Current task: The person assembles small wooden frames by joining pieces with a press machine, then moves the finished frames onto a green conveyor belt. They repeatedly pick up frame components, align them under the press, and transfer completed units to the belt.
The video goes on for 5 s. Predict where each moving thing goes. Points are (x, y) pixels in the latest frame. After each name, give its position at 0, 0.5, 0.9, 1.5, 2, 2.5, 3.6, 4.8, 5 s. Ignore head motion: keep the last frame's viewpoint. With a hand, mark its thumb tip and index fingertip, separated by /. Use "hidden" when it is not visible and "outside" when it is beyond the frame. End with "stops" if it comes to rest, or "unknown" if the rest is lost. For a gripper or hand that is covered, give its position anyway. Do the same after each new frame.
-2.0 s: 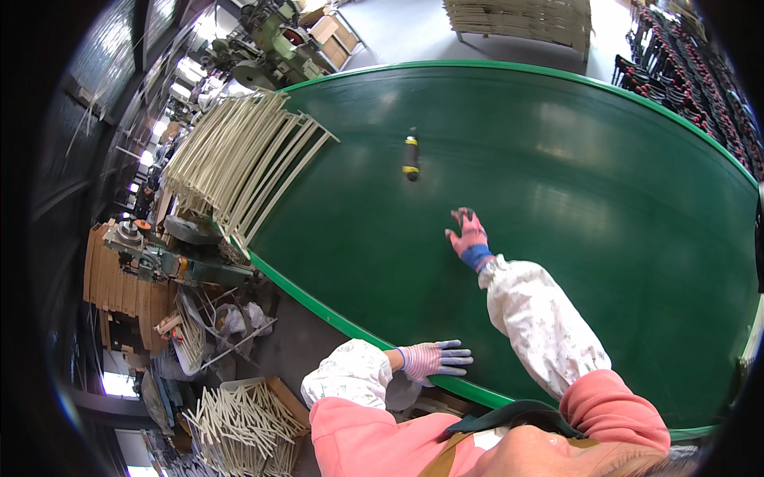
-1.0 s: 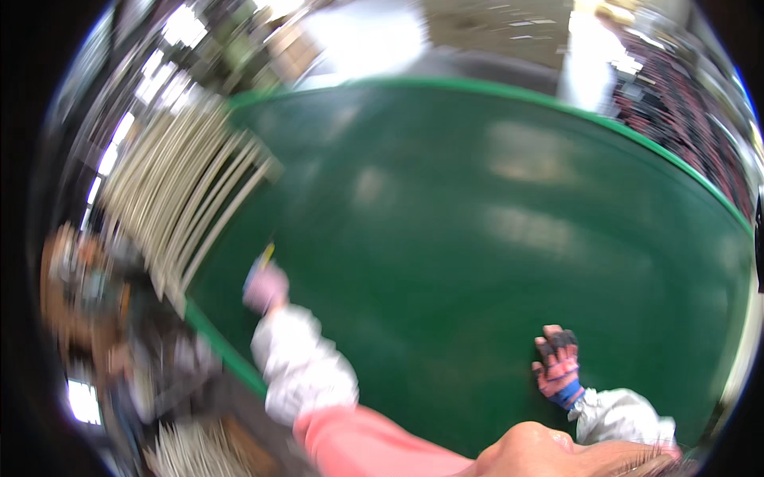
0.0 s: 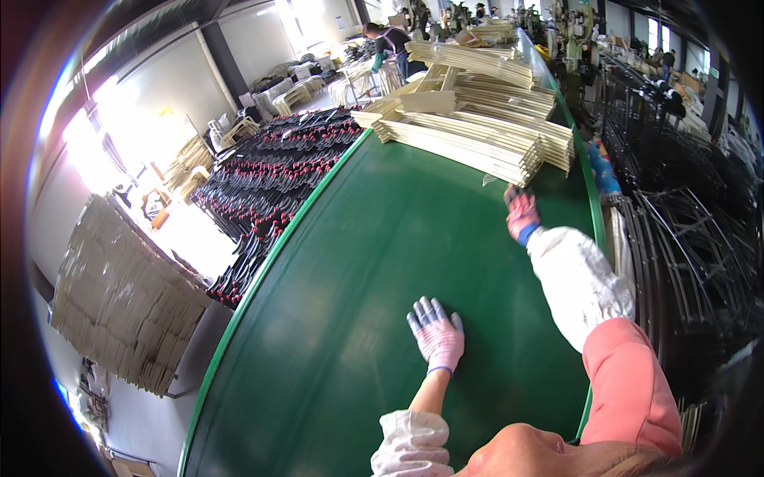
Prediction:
wrapped bundle of cream frames: (460, 141) (452, 149) (457, 167) (460, 307) (413, 412) outside hidden hidden outside
wrapped bundle of cream frames: (516, 128) (516, 128) (516, 128) (516, 128) (516, 128) (516, 128) (506, 130) (511, 276) (514, 281)
left hand: (454, 315)/(432, 300) (467, 280)/(445, 264) (455, 273)/(434, 262) (488, 370)/(455, 347) outside/(417, 462) outside (529, 286)/(512, 265) (518, 329)/(487, 332) (520, 374)/(494, 358)
right hand: (530, 197)/(514, 185) (518, 165)/(520, 148) (461, 217)/(478, 193) (538, 350)/(550, 309) (509, 461)/(503, 420) outside (552, 161)/(557, 142) (553, 369)/(558, 337) (535, 362)/(546, 321)

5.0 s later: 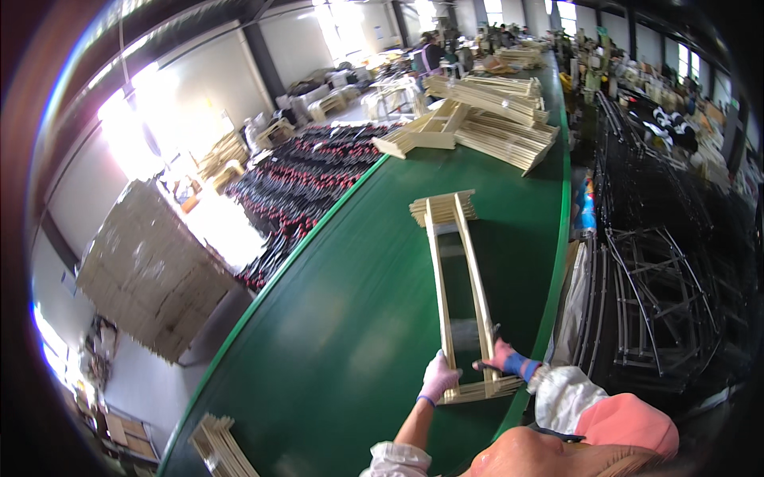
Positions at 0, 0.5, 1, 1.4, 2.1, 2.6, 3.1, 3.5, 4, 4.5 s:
wrapped bundle of cream frames: (460, 292) (373, 380) (290, 459) (250, 409) stops
wrapped bundle of cream frames: (501, 141) (501, 141) (501, 141) (501, 141) (500, 145) (497, 146) (495, 147) (490, 151) (484, 177) (487, 216)
left hand: (462, 367)/(445, 351) (379, 464)/(370, 461) outside (488, 337)/(476, 319) (491, 267)/(481, 251) unknown
right hand: (476, 359)/(495, 331) (413, 453)/(418, 425) outside (500, 275)/(499, 272) (528, 177)/(534, 165) (526, 166)/(532, 153) (525, 173)/(527, 161) (497, 192)/(501, 178) (486, 227)/(490, 215) (483, 288)/(484, 276)

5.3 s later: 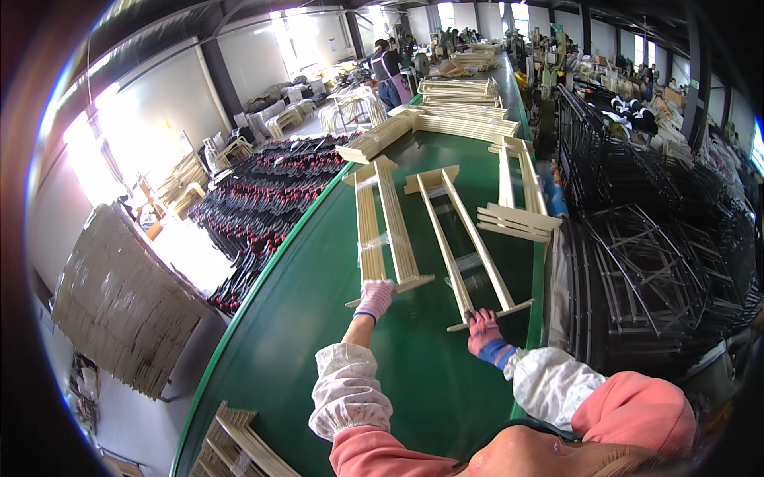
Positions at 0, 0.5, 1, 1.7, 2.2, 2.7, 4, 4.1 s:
wrapped bundle of cream frames: (215, 459) (215, 459) (215, 459) (215, 459) outside outside outside outside
wrapped bundle of cream frames: (463, 244) (451, 363) (451, 355) (352, 434) (325, 452) outside (304, 469) (303, 468)
wrapped bundle of cream frames: (384, 227) (369, 386) (379, 407) outside outside stops
left hand: (389, 293)/(383, 292) outside (358, 430)/(357, 429) outside unknown
right hand: (471, 333)/(469, 315) (451, 470)/(442, 463) (475, 321)/(479, 304) (381, 399)/(365, 378) (338, 418)/(320, 397) (326, 459)/(293, 450) (348, 466)/(347, 449) (344, 468)/(342, 451)

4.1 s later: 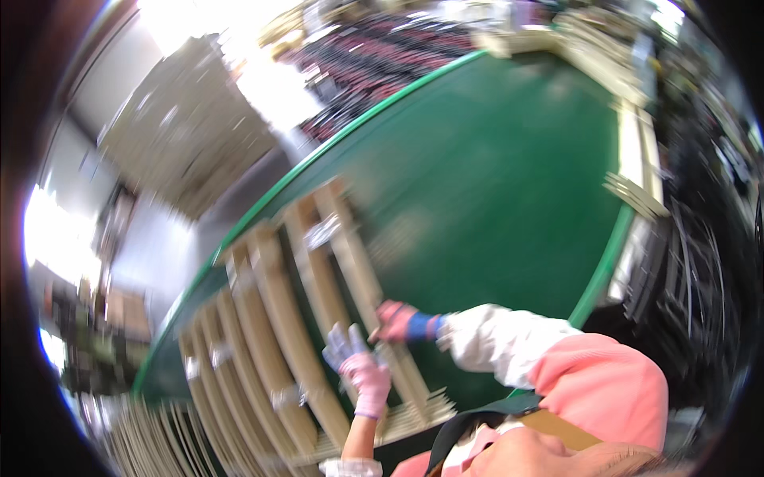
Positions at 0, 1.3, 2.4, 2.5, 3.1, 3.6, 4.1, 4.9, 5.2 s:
wrapped bundle of cream frames: (356, 304) (334, 297) stops
wrapped bundle of cream frames: (636, 155) (592, 201) (346, 376) (292, 403) (215, 418) (186, 366) hidden hidden hidden
left hand: (383, 346)/(356, 321) (478, 246)/(468, 234) (338, 419)/(320, 391) (303, 448)/(280, 425) (216, 463)/(212, 459) (222, 381)/(216, 379) (535, 231)/(525, 210) (533, 235)/(526, 216) (579, 191)/(577, 176)
right hand: (391, 320)/(395, 302) (528, 288)/(528, 285) (406, 411)/(395, 370) (368, 432)/(350, 398) (334, 460)/(314, 459) (445, 320)/(440, 316) (572, 222)/(573, 218) (602, 195)/(613, 185) (606, 194)/(605, 188)

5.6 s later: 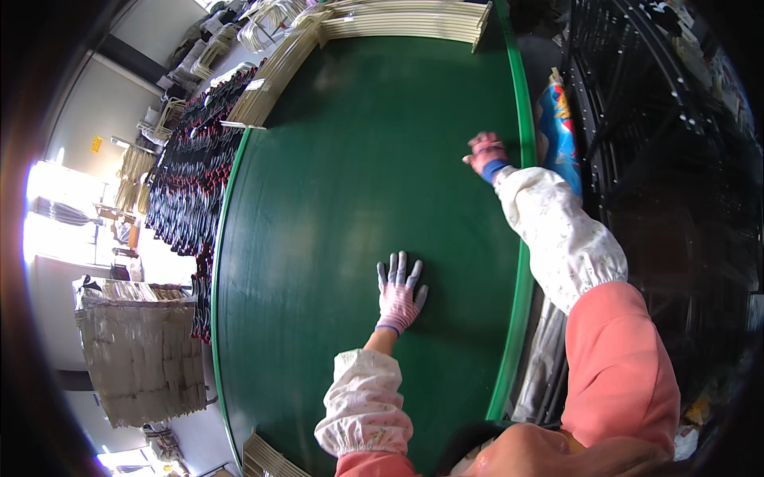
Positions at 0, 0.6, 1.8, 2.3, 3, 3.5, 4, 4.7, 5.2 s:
wrapped bundle of cream frames: (403, 23) (403, 23) (450, 26) (423, 32) (393, 53) (379, 137) (377, 140) (370, 377) (390, 318)
left hand: (424, 288)/(418, 262) (445, 213)/(431, 193) (459, 212)/(442, 191) (466, 210)/(448, 189) (463, 205)/(453, 193) (497, 240)/(495, 221) (427, 439)/(403, 436) (461, 434)/(457, 423) (414, 451)/(391, 447)
right hand: (465, 164)/(473, 150) (483, 105)/(490, 93) (478, 17)/(482, 14) (473, 29)/(480, 27) (454, 68)/(455, 72) (398, 268)/(402, 212) (416, 208)/(406, 183) (404, 452)/(386, 448) (406, 327)/(416, 317)

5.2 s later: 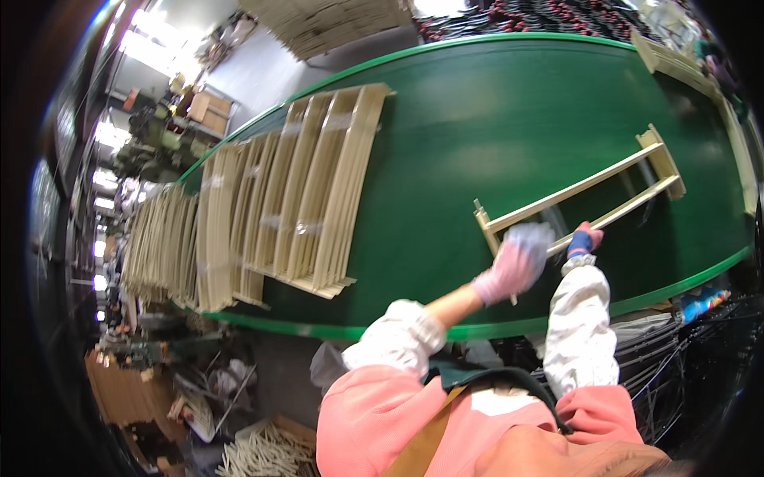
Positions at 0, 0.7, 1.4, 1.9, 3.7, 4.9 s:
wrapped bundle of cream frames: (585, 205) (550, 235) (332, 196) (242, 208) hidden hidden
wrapped bundle of cream frames: (674, 66) (674, 66) (674, 66) (674, 66) (544, 145) (541, 147)
wrapped bundle of cream frames: (740, 155) (740, 155) (740, 155) (740, 155) (740, 155) (635, 195)
left hand: (540, 263)/(546, 239) (480, 253)/(481, 248) (293, 273)/(282, 265) (234, 262)/(232, 260) (543, 136)/(523, 99) (527, 133)/(530, 116)
right hand: (584, 220)/(589, 227) (552, 249)/(550, 253) (357, 208)/(364, 216) (287, 262)/(267, 252) (579, 193)/(573, 180) (611, 258)/(625, 248)

